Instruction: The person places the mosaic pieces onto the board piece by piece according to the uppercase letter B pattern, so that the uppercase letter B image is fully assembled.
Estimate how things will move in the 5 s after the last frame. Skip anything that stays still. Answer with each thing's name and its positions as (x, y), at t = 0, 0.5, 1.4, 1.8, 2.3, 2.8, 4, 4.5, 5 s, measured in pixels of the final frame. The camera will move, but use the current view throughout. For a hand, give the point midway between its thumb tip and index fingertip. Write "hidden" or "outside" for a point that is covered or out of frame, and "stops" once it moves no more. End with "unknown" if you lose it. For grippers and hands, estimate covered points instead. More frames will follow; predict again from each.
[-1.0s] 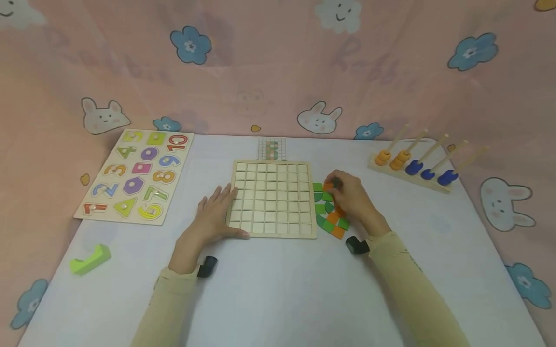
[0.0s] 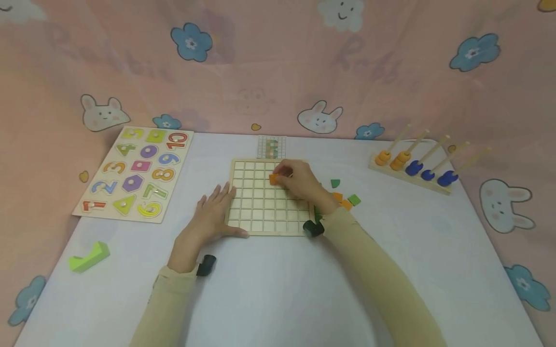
orange square tile: (274, 179) (262, 174) stops
light green square tile: (318, 186) (318, 186) (318, 186) (318, 186) (318, 186) (318, 189) (281, 176) (274, 174) (270, 175)
right hand: (283, 176) (271, 171) (289, 176) (318, 180) (330, 186) (326, 188) (288, 175) (284, 172) (281, 173)

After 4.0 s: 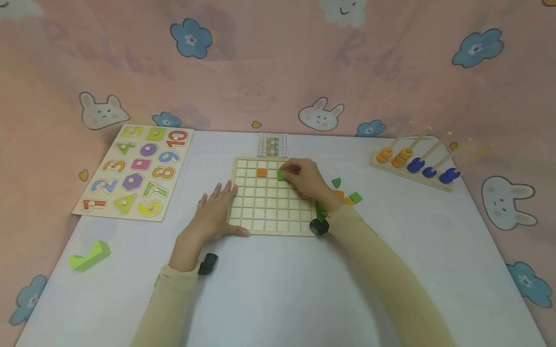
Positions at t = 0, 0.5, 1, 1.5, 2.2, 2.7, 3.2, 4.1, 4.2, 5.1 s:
dark green quarter-circle tile: (336, 182) (336, 182) (336, 182) (336, 182) (336, 182) (336, 181) (334, 182) (300, 176) (295, 176) (283, 174)
right hand: (289, 173) (285, 170) (282, 171) (285, 172) (327, 178) (341, 181) (339, 182) (307, 176) (303, 178) (292, 174)

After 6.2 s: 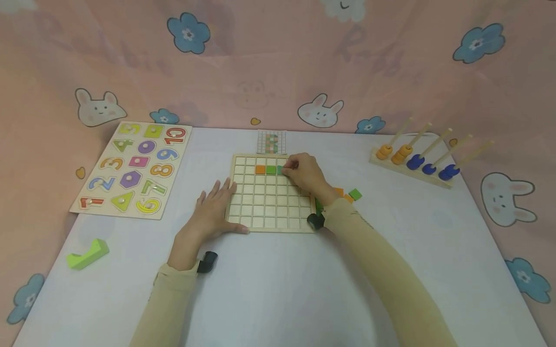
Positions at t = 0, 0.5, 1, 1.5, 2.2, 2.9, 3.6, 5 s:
light green square tile: (328, 191) (328, 191) (328, 191) (328, 191) (328, 191) (328, 190) (293, 175) (259, 178)
right hand: (291, 172) (289, 170) (291, 171) (314, 170) (337, 184) (337, 188) (303, 173) (270, 176)

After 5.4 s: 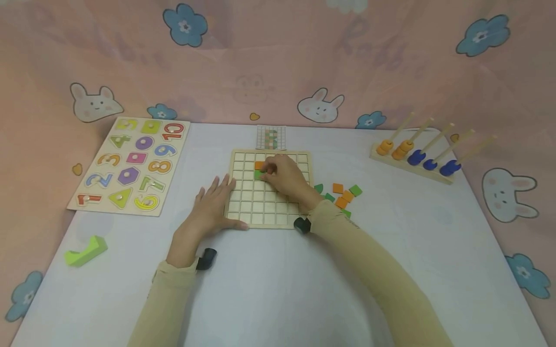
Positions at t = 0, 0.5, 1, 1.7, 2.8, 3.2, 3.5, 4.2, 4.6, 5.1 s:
orange square tile: (338, 188) (338, 188) (338, 188) (338, 188) (338, 192) (325, 181) (299, 176) (282, 175) stops
right hand: (268, 175) (280, 178) (317, 185) (339, 192) (342, 192) (329, 181) (304, 175) (290, 173) stops

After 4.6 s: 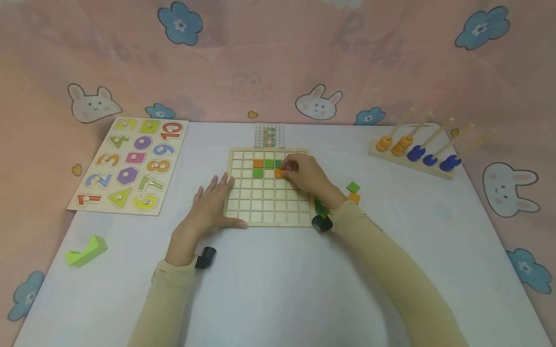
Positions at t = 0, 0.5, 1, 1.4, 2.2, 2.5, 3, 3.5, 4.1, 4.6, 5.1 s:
orange square tile: (354, 199) (354, 199) (354, 199) (354, 199) (354, 199) (345, 192) (344, 191) (314, 178) (267, 182) (257, 181) (258, 183)
right hand: (289, 172) (290, 173) (308, 173) (324, 178) (354, 192) (350, 191) (350, 191) (320, 177) (277, 179) (267, 179) (272, 180)

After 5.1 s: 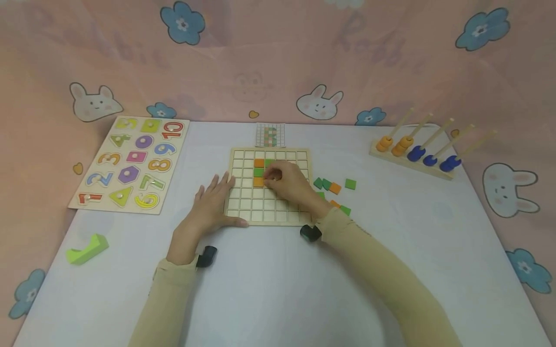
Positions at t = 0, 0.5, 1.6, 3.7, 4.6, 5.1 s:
light green square tile: (320, 196) (320, 196) (320, 196) (270, 182) stops
right hand: (272, 180) (300, 176) (331, 198) (280, 180) (304, 184) (323, 182)

